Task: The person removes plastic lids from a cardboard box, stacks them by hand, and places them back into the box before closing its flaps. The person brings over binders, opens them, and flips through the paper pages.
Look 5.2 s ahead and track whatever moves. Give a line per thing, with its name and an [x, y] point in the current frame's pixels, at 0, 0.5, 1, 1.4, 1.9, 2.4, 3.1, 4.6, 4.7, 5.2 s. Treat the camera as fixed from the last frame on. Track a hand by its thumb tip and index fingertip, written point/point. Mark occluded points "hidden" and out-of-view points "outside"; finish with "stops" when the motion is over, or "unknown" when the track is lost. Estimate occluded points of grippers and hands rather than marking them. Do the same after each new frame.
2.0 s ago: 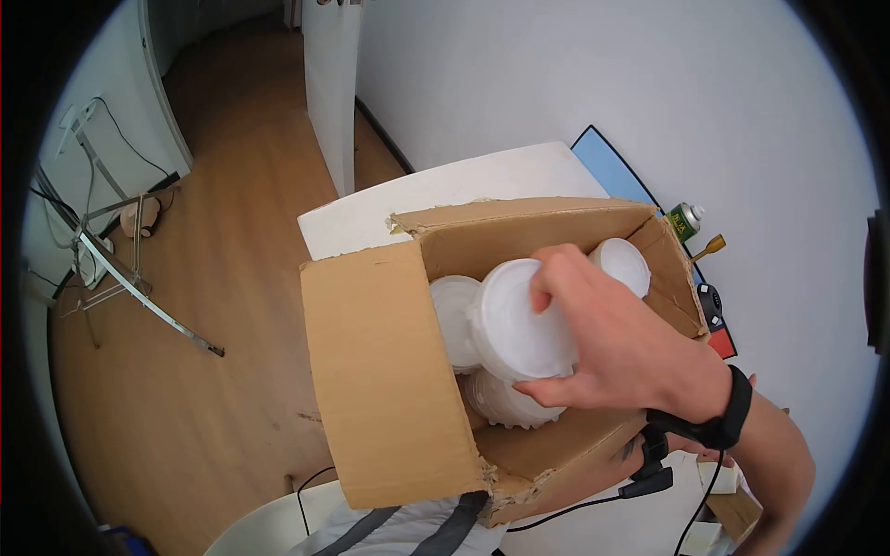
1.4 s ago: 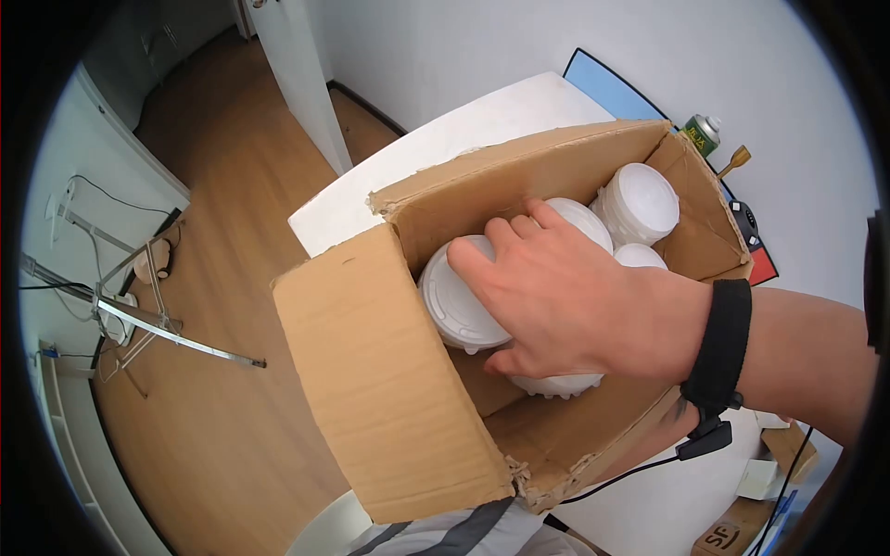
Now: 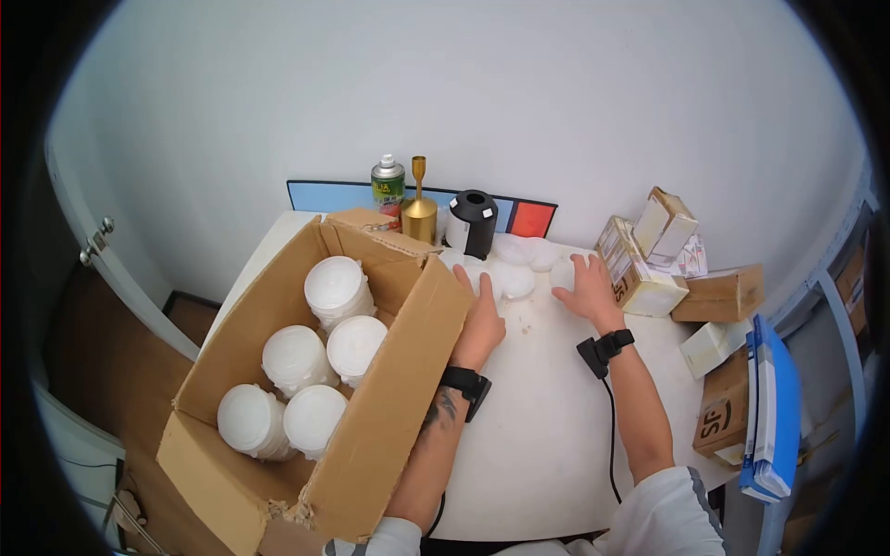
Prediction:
translucent plastic lid: [567, 275] [565, 292] [558, 306] [558, 306] [553, 307] [556, 303] hidden [585, 284] [586, 278] [507, 240]
left hand: [495, 315]/[481, 283] [514, 335]/[498, 299] [506, 341]/[485, 305] [515, 320]/[502, 304] [517, 332]/[503, 322] [515, 336]/[506, 327] [517, 330]/[517, 322] [564, 277]/[561, 260] [560, 271]/[559, 258] [558, 275]/[563, 280]
right hand: [559, 291]/[573, 261] [580, 329]/[584, 304] [590, 313]/[584, 292] [581, 291]/[593, 280] [550, 326]/[561, 296] [547, 323]/[560, 294] [558, 307]/[571, 281] [597, 245]/[609, 229] [602, 269]/[610, 254] [507, 242]/[515, 228]

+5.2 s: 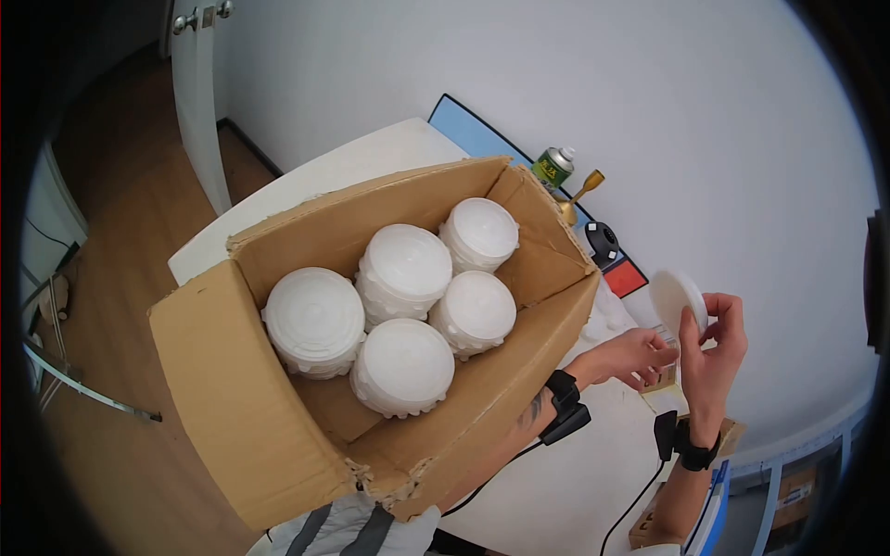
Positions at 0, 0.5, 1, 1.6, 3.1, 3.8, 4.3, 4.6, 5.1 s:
translucent plastic lid: [677, 304] [485, 282] [477, 307] [484, 303] stops
translucent plastic lid: [593, 317] [593, 317] [593, 317] [593, 317] [593, 317] [593, 388] [608, 384] [617, 383] [615, 381]
left hand: [675, 347]/[660, 350] [649, 343]/[642, 346] [643, 360]/[634, 354] [634, 394]/[622, 380] [583, 405]/[594, 383] [547, 419]/[553, 380] [558, 422]/[564, 371] [568, 413]/[571, 381] [599, 370]/[602, 339]
right hand: [692, 310]/[703, 305] [491, 313]/[494, 286] [481, 342]/[494, 294] [481, 339]/[489, 287] [605, 367]/[616, 352] [591, 417]/[609, 390] [611, 397]/[621, 374] [644, 384]/[635, 374] [639, 383]/[632, 380]

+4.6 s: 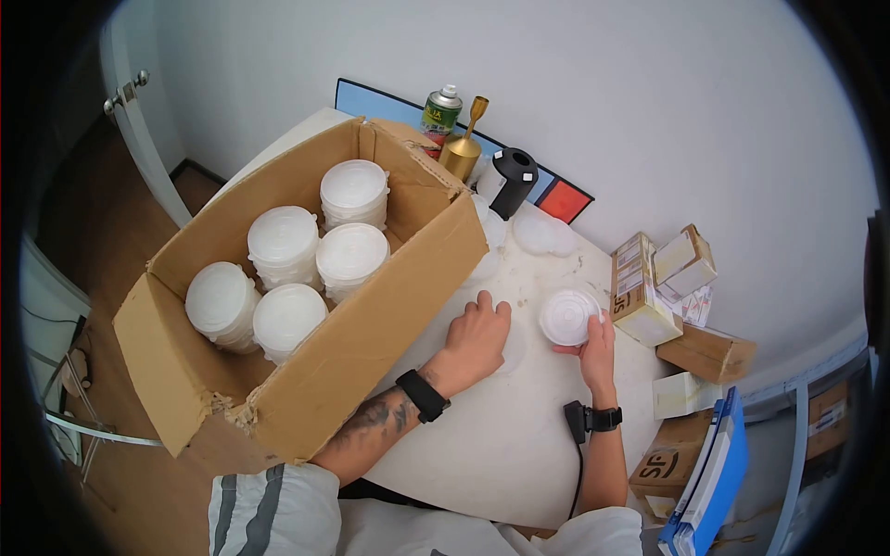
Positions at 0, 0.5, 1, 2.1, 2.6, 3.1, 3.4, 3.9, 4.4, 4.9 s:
translucent plastic lid: [569, 317] [548, 314] [559, 315] [530, 333] [525, 335] [537, 262] [253, 302] [282, 313] stops
left hand: [500, 357]/[495, 321] [511, 304]/[505, 270] [527, 321]/[526, 295] [511, 292]/[538, 293] [509, 294]/[531, 294] [468, 252]/[528, 265] [456, 282]/[509, 279] [415, 288]/[424, 275] [509, 308]/[498, 288] [488, 327]/[474, 278]
right hand: [596, 314]/[588, 304] [573, 313]/[568, 311] [589, 315]/[583, 327] [559, 313]/[556, 317] [532, 330]/[547, 318] [524, 312]/[551, 256] [256, 339]/[252, 279] [286, 354]/[282, 302] [391, 80]/[405, 94] [523, 236]/[550, 216]

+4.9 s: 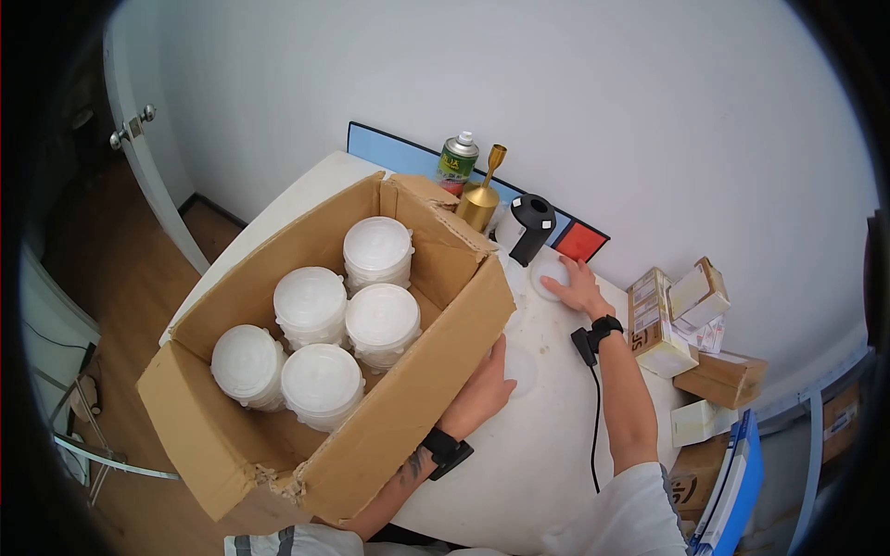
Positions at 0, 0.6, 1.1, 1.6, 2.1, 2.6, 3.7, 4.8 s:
translucent plastic lid: [551, 278] [575, 334] [607, 315] [358, 289] [374, 321] [379, 328] [382, 316] [380, 331]
translucent plastic lid: hidden [560, 369] [542, 370] [540, 370] [541, 379] [542, 382] [540, 389] hidden
left hand: [514, 378]/[500, 332] [536, 362]/[523, 337] [540, 352]/[543, 356] [540, 351]/[537, 345] [544, 369]/[543, 364] [542, 372]/[541, 361] [536, 379]/[533, 371] [543, 374]/[537, 377]
right hand: [542, 282]/[566, 258] [572, 323]/[572, 322] [627, 318]/[625, 308] [381, 290]/[358, 275] [377, 352]/[369, 297] [370, 352]/[382, 308] [350, 343]/[385, 288] [368, 313]/[369, 288]

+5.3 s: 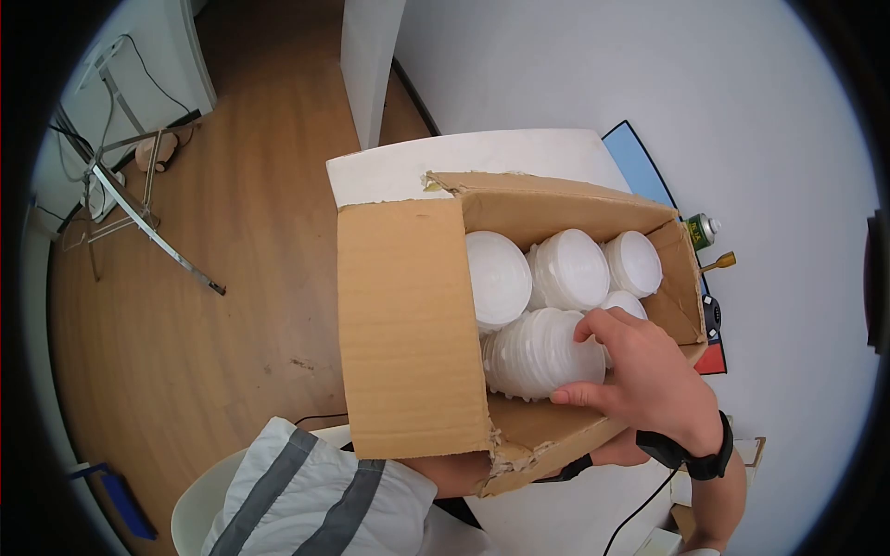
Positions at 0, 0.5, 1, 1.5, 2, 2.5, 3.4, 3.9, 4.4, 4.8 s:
translucent plastic lid: hidden hidden hidden hidden [643, 440] [693, 445] [663, 427] [661, 435] [536, 279] [500, 272]
translucent plastic lid: hidden hidden hidden hidden hidden [651, 420] [662, 425] [658, 434] [531, 284] [497, 275]
left hand: [633, 393]/[634, 383] [606, 355]/[608, 341] [613, 393]/[621, 377] [627, 435]/[636, 415] [630, 421]/[648, 394] [645, 418]/[660, 393] [664, 405]/[663, 400] [674, 408]/[666, 408] [656, 379]/[646, 374] [612, 329]/[602, 315]
right hand: [566, 387]/[594, 336] [558, 385]/[595, 334] [626, 342]/[656, 331] [646, 440]/[658, 432] [625, 459]/[655, 437] [700, 448]/[697, 443] [656, 440]/[676, 428] [647, 444]/[677, 427] [533, 348]/[573, 269] [483, 331]/[509, 254]

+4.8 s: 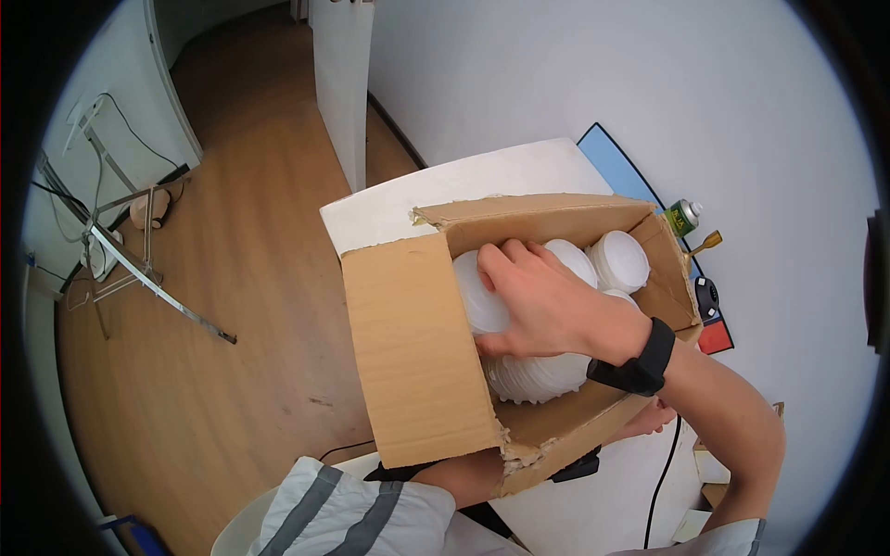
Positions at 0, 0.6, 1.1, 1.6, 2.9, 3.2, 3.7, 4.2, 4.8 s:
translucent plastic lid: [611, 440] [611, 440] [611, 440] [611, 440] [664, 500] [695, 440] [578, 281] [576, 285] [564, 285]
small stack of plastic lids: hidden hidden [662, 313] [671, 393] [680, 419] [666, 429] [674, 431] [669, 430] [707, 367]
left hand: [608, 327]/[598, 315] [652, 395]/[657, 377] [645, 381]/[645, 372] [655, 386]/[653, 372] [669, 510]/[677, 497] [722, 484]/[757, 439] [578, 304]/[598, 282] [581, 315]/[590, 278] [569, 311]/[589, 271]
right hand: [480, 346]/[494, 273] [782, 300]/[777, 299] [644, 334]/[655, 307] [661, 407]/[672, 388] [673, 436]/[693, 410] [659, 447]/[678, 416] [665, 451]/[684, 420] [659, 451]/[678, 418] [693, 418]/[726, 347]

